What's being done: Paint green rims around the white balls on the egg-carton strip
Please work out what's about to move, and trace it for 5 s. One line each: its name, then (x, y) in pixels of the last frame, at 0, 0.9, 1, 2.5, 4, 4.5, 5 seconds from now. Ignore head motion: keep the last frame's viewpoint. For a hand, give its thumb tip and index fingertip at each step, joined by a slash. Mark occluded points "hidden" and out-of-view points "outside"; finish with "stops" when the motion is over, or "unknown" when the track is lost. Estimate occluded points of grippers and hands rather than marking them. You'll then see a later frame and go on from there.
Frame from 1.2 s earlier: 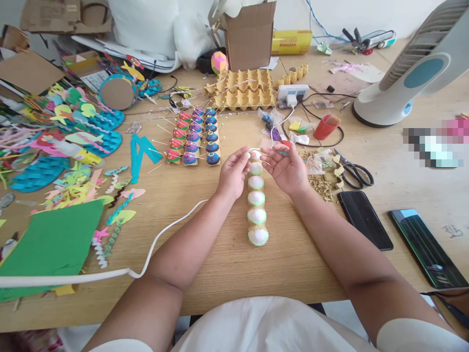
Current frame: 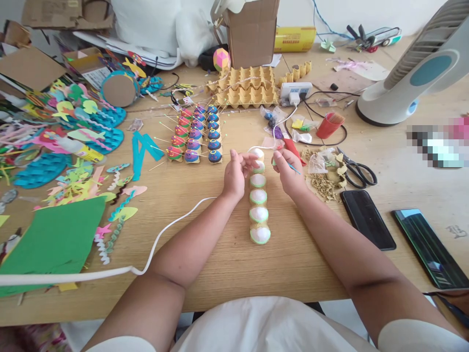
thin blue sculpting tool: (292, 167) (288, 169) (289, 169) (290, 164) (295, 168) (288, 173) (280, 175)
piece of light green clay: (274, 162) (271, 157) (272, 157) (273, 155) (271, 163) (267, 162) (255, 164)
left hand: (228, 145)/(255, 160) (230, 144)/(251, 152) (238, 145)/(252, 152) (233, 145)/(252, 162) (267, 161)/(261, 152) (262, 157)/(263, 160) (247, 150)/(256, 163)
right hand: (275, 150)/(276, 167) (273, 153)/(266, 163) (276, 151)/(271, 169) (274, 151)/(271, 163) (278, 149)/(274, 175) (274, 153)/(265, 166) (259, 164)/(263, 171)

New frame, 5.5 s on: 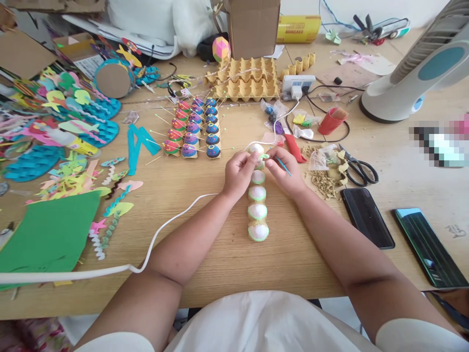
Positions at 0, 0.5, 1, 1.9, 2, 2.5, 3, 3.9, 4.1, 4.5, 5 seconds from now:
thin blue sculpting tool: (283, 166) (279, 170) (296, 167) (277, 171) (276, 172) (284, 168) (290, 169) (285, 162) (286, 163) (286, 159) (280, 163)
piece of light green clay: (264, 156) (258, 163) (274, 158) (255, 163) (256, 164) (261, 163) (267, 155) (262, 154) (264, 155) (265, 153) (259, 155)
left hand: (260, 151)/(255, 168) (252, 150)/(255, 174) (272, 162)/(265, 153) (252, 146)/(251, 167) (251, 146)/(250, 168) (245, 145)/(256, 160) (263, 154)/(263, 152) (258, 151)/(263, 149) (270, 160)/(264, 147) (257, 151)/(257, 145) (253, 150)/(259, 147)
right hand: (264, 159)/(266, 164) (260, 160)/(265, 170) (280, 144)/(277, 167) (253, 178)/(261, 168) (253, 180)/(261, 170) (266, 154)/(266, 168) (273, 148)/(269, 169) (270, 150)/(271, 161) (270, 150)/(273, 165) (271, 148)/(273, 159) (265, 154)/(265, 163)

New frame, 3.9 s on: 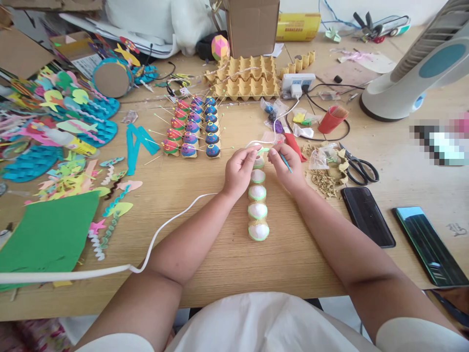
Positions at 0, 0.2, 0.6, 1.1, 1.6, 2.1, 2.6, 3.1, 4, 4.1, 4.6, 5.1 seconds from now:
left hand: (257, 150)/(263, 148) (270, 159)/(264, 146) (257, 150)/(257, 144) (253, 149)/(259, 146) (259, 153)/(251, 139) (263, 155)/(262, 151) (268, 158)/(267, 152) (272, 161)/(267, 152) (267, 157)/(267, 153) (267, 158)/(267, 152) stops
right hand: (270, 149)/(271, 160) (270, 149)/(273, 164) (271, 147)/(273, 158) (265, 153)/(265, 162) (260, 159)/(258, 167) (268, 150)/(265, 164) (269, 151)/(269, 164) (267, 151)/(269, 162) (269, 149)/(266, 164) (266, 151)/(266, 163) (272, 148)/(266, 162) (268, 152)/(267, 165)

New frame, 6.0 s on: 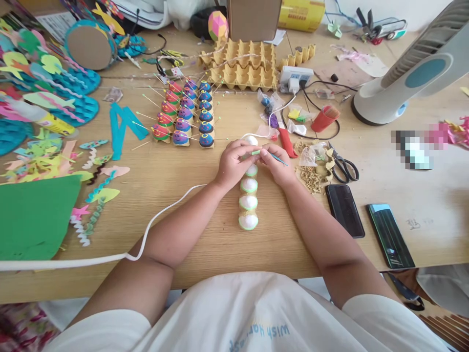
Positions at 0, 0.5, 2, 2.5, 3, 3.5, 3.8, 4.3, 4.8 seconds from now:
piece of light green clay: (255, 153) (256, 151) (256, 149) (262, 146) (259, 147) stops

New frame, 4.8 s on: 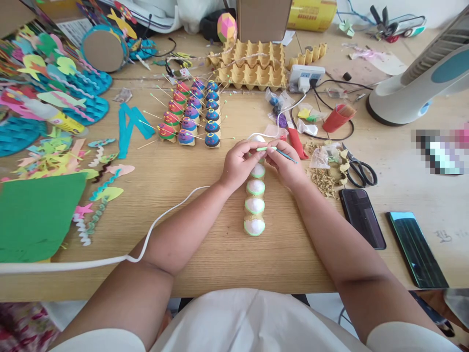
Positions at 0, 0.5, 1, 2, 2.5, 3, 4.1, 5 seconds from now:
piece of light green clay: (265, 149) (263, 150) (261, 151) (261, 148) (258, 148) (261, 152) (255, 144) (258, 142)
left hand: (267, 151)/(266, 146) (260, 143)/(258, 159) (256, 141)/(254, 158) (256, 141)/(254, 154) (265, 147)/(262, 145) (258, 142)/(255, 161) (262, 143)/(253, 140) (253, 136)/(248, 142)
right hand: (267, 146)/(265, 153) (267, 145)/(264, 162) (270, 142)/(268, 161) (266, 146)/(265, 155) (273, 142)/(265, 157) (265, 147)/(262, 165) (265, 145)/(268, 150) (269, 143)/(269, 153)

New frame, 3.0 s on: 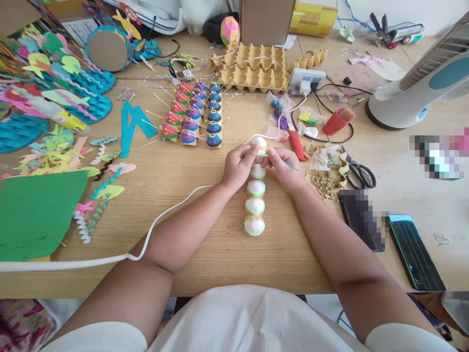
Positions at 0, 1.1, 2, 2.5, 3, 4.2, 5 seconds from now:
thin blue sculpting tool: (289, 164) (286, 155) stops
piece of light green clay: (262, 154) (257, 145) (259, 143) (260, 146) (260, 147) stops
left hand: (259, 143)/(256, 162) (263, 144)/(254, 141) (254, 137)/(249, 144) (257, 139)/(251, 145) (254, 144)/(252, 144) (253, 146)/(252, 144) (252, 148)/(251, 148)
right hand: (267, 148)/(263, 166) (266, 147)/(269, 152) stops

